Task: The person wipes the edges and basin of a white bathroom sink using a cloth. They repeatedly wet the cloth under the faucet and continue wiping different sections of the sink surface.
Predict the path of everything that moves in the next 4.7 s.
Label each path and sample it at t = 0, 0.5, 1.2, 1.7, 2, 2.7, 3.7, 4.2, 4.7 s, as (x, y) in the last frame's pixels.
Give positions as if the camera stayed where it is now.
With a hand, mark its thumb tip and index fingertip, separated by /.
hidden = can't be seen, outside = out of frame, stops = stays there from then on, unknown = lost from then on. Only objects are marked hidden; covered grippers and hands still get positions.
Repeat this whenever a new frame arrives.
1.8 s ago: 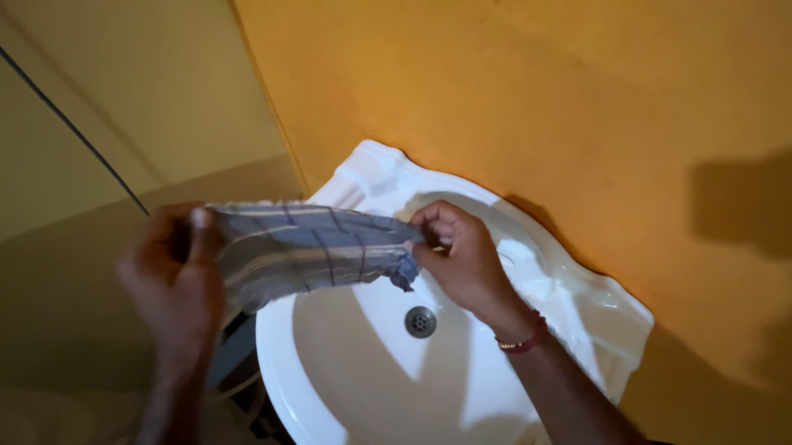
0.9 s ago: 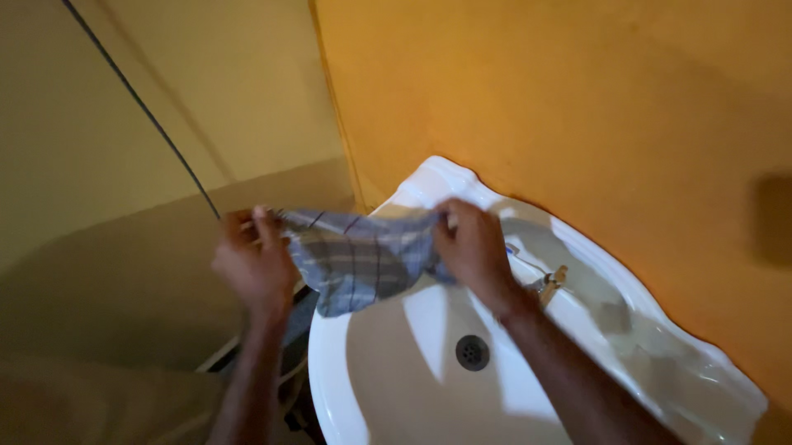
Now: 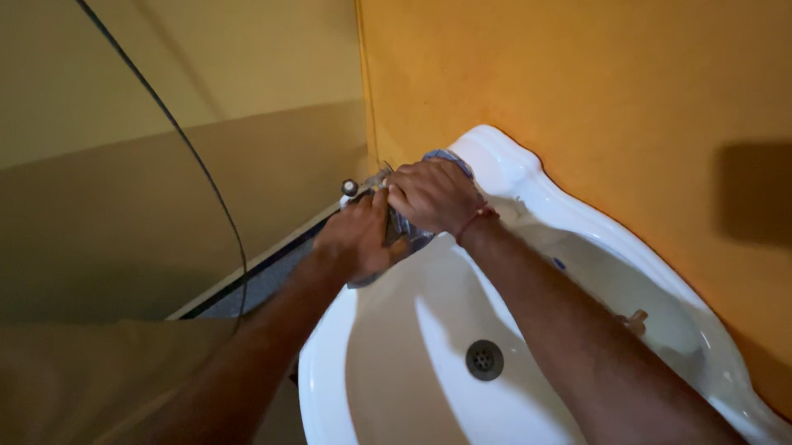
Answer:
blue-gray plaid cloth: (406, 216) (404, 204) (366, 234) (358, 229) (385, 212) (410, 185) (430, 177) (419, 182) (370, 217)
left hand: (414, 242)/(383, 188) (410, 234)/(373, 185) (343, 288)/(328, 243) (373, 287)/(348, 246) (372, 241)/(371, 192) (409, 210)/(409, 165) (438, 194)/(427, 146) (427, 227)/(410, 160) (355, 242)/(349, 219)
right hand: (396, 189)/(399, 187) (392, 187)/(399, 187) (359, 258)/(351, 209) (365, 246)/(365, 207) (397, 206)/(413, 168) (410, 196)/(432, 168) (440, 174)/(446, 135) (430, 201)/(420, 162) (370, 250)/(357, 211)

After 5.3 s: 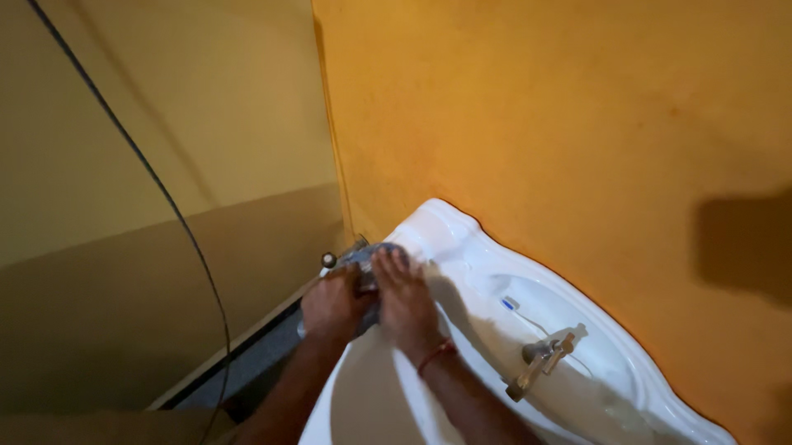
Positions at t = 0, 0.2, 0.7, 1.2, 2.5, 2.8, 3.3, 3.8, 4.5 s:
blue-gray plaid cloth: (368, 282) (386, 272) (387, 251) (380, 266) (361, 270) (371, 266) (370, 268) (371, 268) (378, 275)
left hand: (375, 294)/(356, 281) (391, 276)/(378, 261) (391, 248)/(388, 240) (379, 304)/(351, 259) (377, 304)/(354, 268) (376, 304)/(354, 266) (376, 299)/(358, 254) (378, 301)/(359, 262) (382, 303)/(357, 259)
right hand: (391, 288)/(378, 255) (407, 277)/(394, 243) (398, 266)/(395, 236) (403, 289)/(401, 249) (385, 290)/(385, 256) (386, 285)/(384, 253) (378, 284)/(378, 259) (383, 287)/(379, 249) (395, 281)/(397, 246)

